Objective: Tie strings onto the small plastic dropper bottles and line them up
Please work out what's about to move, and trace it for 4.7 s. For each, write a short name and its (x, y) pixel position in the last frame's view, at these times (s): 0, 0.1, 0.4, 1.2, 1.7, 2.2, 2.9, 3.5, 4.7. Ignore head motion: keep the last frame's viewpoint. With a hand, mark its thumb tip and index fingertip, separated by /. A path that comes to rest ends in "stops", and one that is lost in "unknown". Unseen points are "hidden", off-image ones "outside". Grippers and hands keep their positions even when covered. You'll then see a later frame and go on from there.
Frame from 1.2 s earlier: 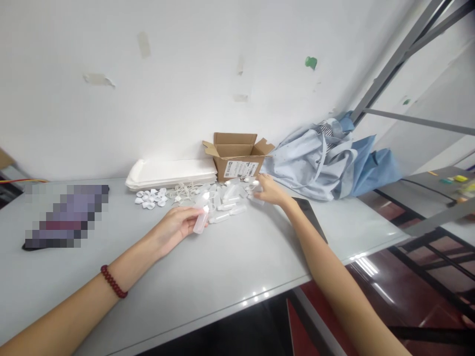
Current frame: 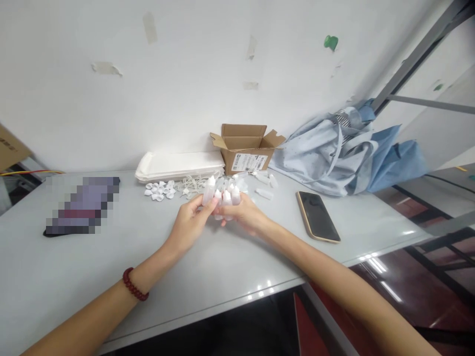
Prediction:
bunch of small plastic dropper bottles: (226, 199) (227, 197) (227, 197) (229, 203) (228, 204) (227, 206) (227, 209) (232, 204) (235, 196)
short white string: hidden hidden hidden (218, 206) (217, 213) (224, 217) (224, 220) (223, 212) (224, 207)
left hand: (218, 200)/(220, 208) (218, 201)/(221, 207) (224, 209)/(233, 207) (218, 211)/(221, 203) (207, 211)/(207, 221) (216, 216)/(216, 223) (213, 212)/(213, 221) (212, 210)/(213, 213) (214, 212)/(211, 224)
right hand: (215, 213)/(215, 204) (217, 210)/(217, 199) (218, 207)/(221, 202) (221, 220)/(222, 203) (222, 216)/(221, 203) (224, 211)/(223, 204) (225, 209)/(223, 205) (231, 205)/(229, 201) (236, 199)/(234, 192)

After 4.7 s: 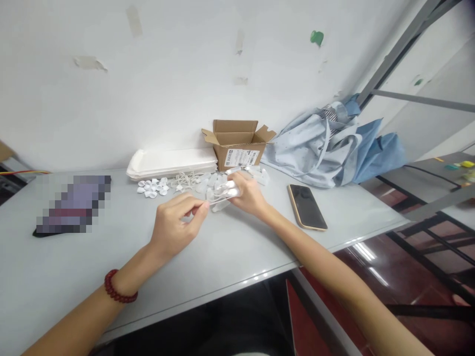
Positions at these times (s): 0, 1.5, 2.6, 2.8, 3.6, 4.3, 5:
bunch of small plastic dropper bottles: (228, 190) (222, 203) (223, 197) (220, 201) (216, 213) (215, 218) (215, 213)
short white string: (217, 201) (210, 210) (212, 200) (208, 199) (201, 211) (201, 216) (202, 211)
left hand: (207, 205)/(204, 216) (210, 209)/(199, 227) (205, 200)/(203, 212) (197, 196)/(198, 195) (209, 211)/(200, 224) (207, 216)/(201, 227) (209, 215)/(207, 223)
right hand: (229, 193)/(227, 186) (221, 219)/(219, 206) (222, 212)/(223, 199) (218, 221)/(219, 205) (218, 235)/(206, 199) (219, 239)/(205, 203) (220, 235)/(207, 200)

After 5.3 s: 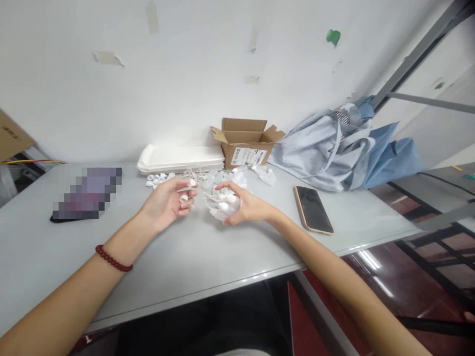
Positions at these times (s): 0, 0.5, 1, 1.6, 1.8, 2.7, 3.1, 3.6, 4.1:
bunch of small plastic dropper bottles: (223, 204) (221, 217) (221, 216) (222, 213) (220, 211) stops
short white string: (210, 201) (205, 212) (207, 214) (210, 216) (210, 214) (210, 212) (210, 209) (211, 211) (213, 218)
handful of white bottle caps: (187, 192) (194, 203) (196, 205) hidden hidden hidden hidden hidden (203, 205)
left hand: (193, 183)/(195, 188) (217, 213)/(215, 211) (214, 206)/(211, 212) (214, 203)/(204, 219) (211, 201)/(202, 215) (216, 204)/(206, 217) (217, 201)/(212, 204) (216, 202)/(210, 210) (211, 195)/(204, 213)
right hand: (226, 224)/(217, 191) (225, 240)/(209, 207) (226, 238)/(208, 205) (224, 229)/(229, 219) (221, 226)/(227, 217) (222, 226)/(226, 217) (221, 222)/(227, 214) (222, 223)/(226, 215) (224, 216)/(221, 209)

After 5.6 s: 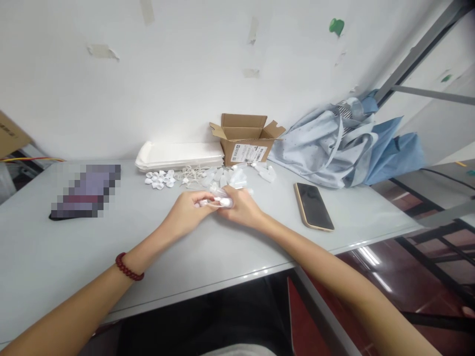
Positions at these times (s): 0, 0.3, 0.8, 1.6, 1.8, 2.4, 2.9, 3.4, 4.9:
short white string: (212, 204) (215, 202) (213, 215) (212, 216) (213, 215) (211, 216) (209, 211) (219, 221) hidden
handful of white bottle caps: (202, 203) (196, 197) (195, 199) (193, 202) (199, 202) hidden hidden hidden (210, 218)
left hand: (221, 204)/(221, 204) (214, 197)/(214, 199) (216, 199)/(206, 211) (211, 199)/(202, 215) (215, 205)/(211, 211) (212, 196)/(205, 212) (204, 188)/(201, 196) (224, 204)/(220, 221) (223, 203)/(218, 218)
right hand: (219, 208)/(222, 203) (219, 207)/(222, 201) (223, 211)/(221, 204) (225, 210)/(220, 203) (223, 210)/(220, 202) (223, 210)/(219, 201) (222, 209)/(221, 200) (229, 205)/(225, 197) (227, 203)/(223, 194)

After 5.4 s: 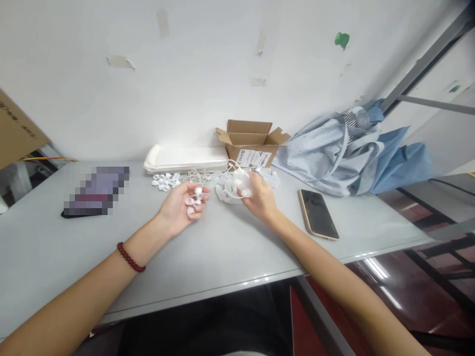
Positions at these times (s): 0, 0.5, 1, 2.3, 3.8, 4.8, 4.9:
bunch of small plastic dropper bottles: (242, 184) (240, 185) (238, 186) (235, 191) (221, 214) (227, 203) (228, 203)
short white string: (233, 170) (231, 175) (229, 177) hidden (204, 217) (197, 198) (201, 202)
handful of white bottle caps: (194, 201) (174, 181) (175, 180) (166, 182) stops
left hand: (201, 187)/(206, 191) (177, 176)/(172, 176) (180, 178)/(178, 176) (167, 193)/(155, 181) (178, 164)/(177, 180) (225, 199)/(207, 206) (227, 200)/(208, 208)
right hand: (242, 190)/(243, 176) (240, 191)/(241, 179) (240, 194)/(240, 181) (230, 200)/(236, 195) (217, 228)/(222, 221) (223, 214)/(230, 210) (223, 213)/(230, 209)

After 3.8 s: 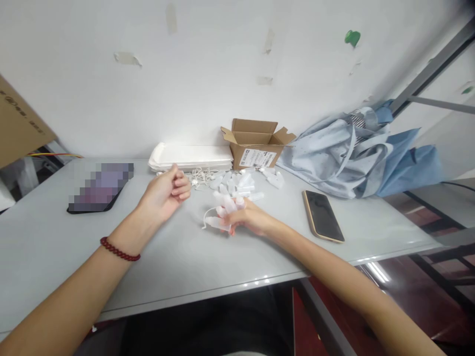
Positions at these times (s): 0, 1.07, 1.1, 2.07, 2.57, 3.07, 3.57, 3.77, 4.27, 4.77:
bunch of small plastic dropper bottles: (226, 213) (232, 202) (234, 202) (242, 188) (258, 176) (258, 178) (257, 190) stops
short white string: (209, 216) (203, 197) (206, 200) (200, 173) (198, 164) hidden hidden hidden hidden hidden
few white-capped dropper bottles: hidden hidden hidden hidden hidden hidden hidden hidden (273, 163) (262, 171)
left hand: (184, 162)/(182, 178) (231, 198)/(212, 205) (232, 199)/(213, 207) unknown
right hand: (222, 227)/(226, 220) (227, 213)/(235, 209) (227, 212)/(235, 208) (240, 196)/(242, 189) (259, 183)/(261, 178) (254, 181)/(259, 179) (260, 169)/(262, 170) (279, 171)/(279, 168) (276, 165)/(273, 162) unknown

